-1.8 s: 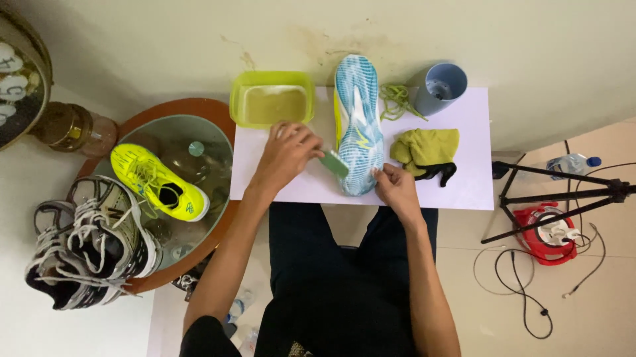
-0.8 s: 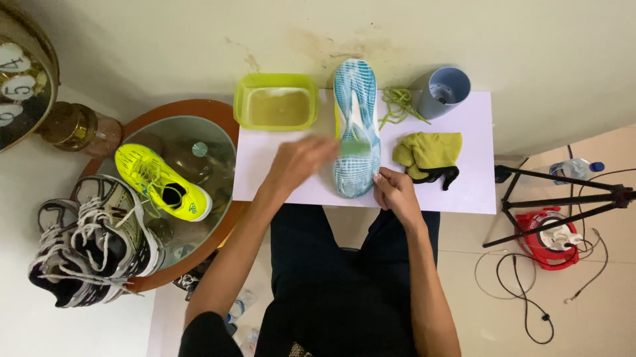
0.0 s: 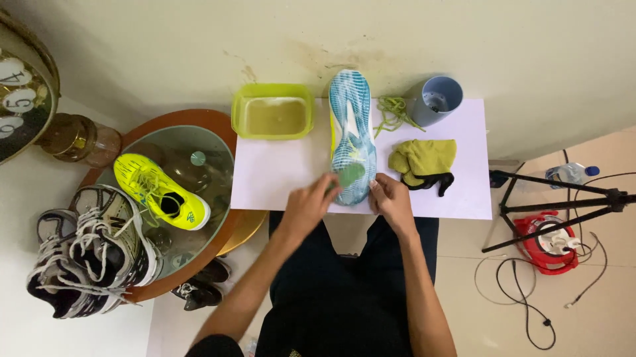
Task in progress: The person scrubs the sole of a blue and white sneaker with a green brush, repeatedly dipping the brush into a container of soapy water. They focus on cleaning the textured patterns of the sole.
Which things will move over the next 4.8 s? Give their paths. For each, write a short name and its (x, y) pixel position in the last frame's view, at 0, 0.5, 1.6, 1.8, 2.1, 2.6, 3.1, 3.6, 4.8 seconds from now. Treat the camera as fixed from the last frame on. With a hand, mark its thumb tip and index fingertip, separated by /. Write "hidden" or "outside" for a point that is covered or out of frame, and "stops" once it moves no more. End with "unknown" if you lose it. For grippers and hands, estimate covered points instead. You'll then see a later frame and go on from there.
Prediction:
green scrub brush: (350, 175) (353, 183) (345, 160) (353, 165) (352, 180) (352, 83) (346, 72) (339, 94) (345, 72)
left hand: (342, 191)/(339, 184) (350, 200)/(345, 200) (349, 177)/(331, 179) (355, 179)/(335, 179) (350, 190)/(333, 188) (357, 100)/(334, 102) (350, 87)/(329, 88) (345, 108)/(324, 111) (352, 89)/(333, 91)
right hand: (372, 183)/(364, 193) (365, 183)/(361, 178) (369, 185)/(368, 183) (370, 184)/(367, 182) (372, 186)/(367, 182) (370, 185)/(366, 182) (370, 184)/(365, 183) (366, 185)/(366, 191) (363, 190)/(365, 198)

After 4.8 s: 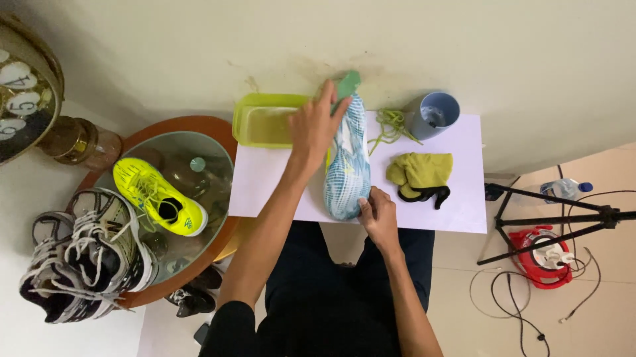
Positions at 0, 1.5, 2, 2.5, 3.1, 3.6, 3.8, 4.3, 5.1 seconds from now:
green scrub brush: (347, 84) (348, 196) (362, 191) (359, 188) (355, 195) (344, 182) (340, 181) (347, 207) (353, 188)
left hand: (353, 101)/(334, 102) (342, 206)/(325, 201) (353, 202)/(345, 189) (345, 197)/(344, 182) (346, 204)/(343, 190) (345, 198)/(335, 188) (335, 196)/(318, 189) (341, 217)/(325, 211) (346, 199)/(334, 187)
right hand: (361, 199)/(363, 207) (366, 194)/(365, 198) (356, 205)/(362, 200) (359, 206)/(365, 199) (356, 213)/(362, 193) stops

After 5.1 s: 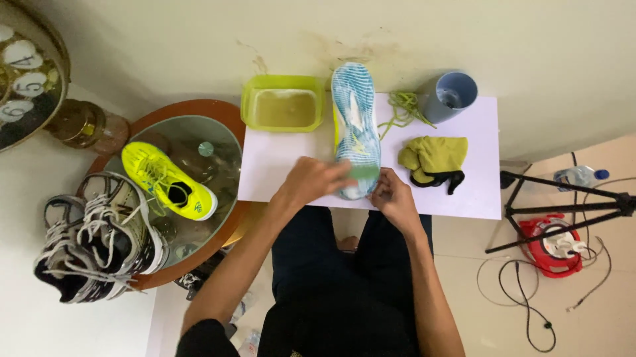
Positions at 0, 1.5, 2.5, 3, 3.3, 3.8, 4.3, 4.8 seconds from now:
green scrub brush: (364, 173) (349, 124) (346, 134) (348, 123) (362, 152) (356, 145) (353, 124) (364, 139)
left hand: (357, 184)/(344, 171) (350, 142)/(330, 140) (348, 153)/(334, 159) (351, 143)/(335, 149) (363, 170)/(346, 173) (358, 164)/(341, 167) (356, 140)/(335, 145) (358, 155)/(341, 150)

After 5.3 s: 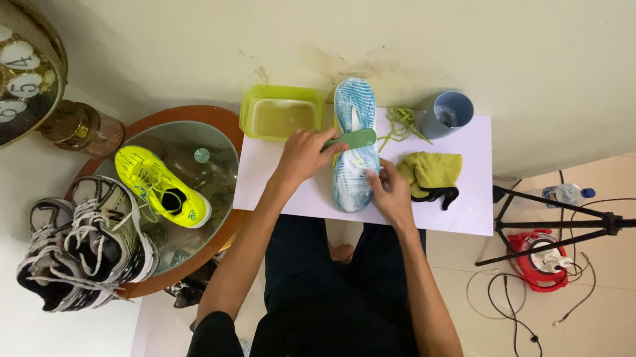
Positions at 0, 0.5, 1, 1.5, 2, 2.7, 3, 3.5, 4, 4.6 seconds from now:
green scrub brush: (359, 139) (358, 140) (367, 157) (357, 142) (365, 157) (357, 156) (365, 160) (366, 160) (356, 140) (351, 156)
left hand: (349, 147)/(335, 143) (350, 136)/(333, 141) (363, 146)/(341, 149) (356, 131)/(333, 134) (360, 146)/(336, 151) (352, 144)/(331, 148) (359, 149)/(339, 152) (359, 150)/(338, 156) (348, 133)/(330, 140) (341, 150)/(327, 156)

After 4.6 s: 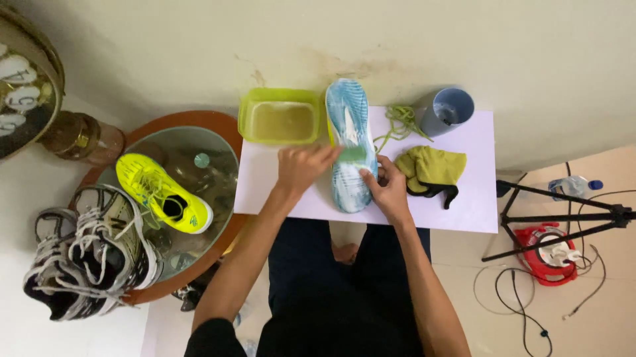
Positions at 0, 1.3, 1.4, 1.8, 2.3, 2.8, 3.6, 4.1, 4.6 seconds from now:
green scrub brush: (351, 155) (349, 110) (349, 85) (373, 119) (365, 142) (354, 86) (357, 101) (349, 155) (355, 113)
left hand: (340, 149)/(327, 155) (337, 124)/(332, 124) (341, 96)/(334, 99) (363, 129)/(357, 128) (358, 151)/(348, 156) (344, 95)/(334, 101) (351, 111)/(340, 112) (341, 167)/(336, 172) (346, 125)/(340, 125)
right hand: (361, 169)/(365, 158) (363, 170)/(369, 175) stops

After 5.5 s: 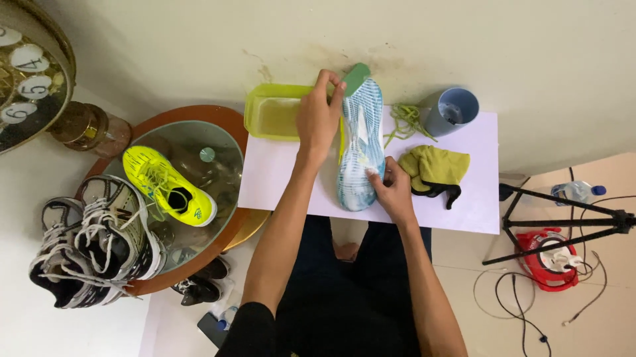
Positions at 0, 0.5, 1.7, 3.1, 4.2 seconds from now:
green scrub brush: (355, 78) (356, 151) (367, 167) (274, 115) (329, 118)
left hand: (344, 82)/(339, 85) (347, 161)/(343, 163) (360, 176)/(354, 180) (275, 132)/(270, 124) (309, 132)/(310, 124)

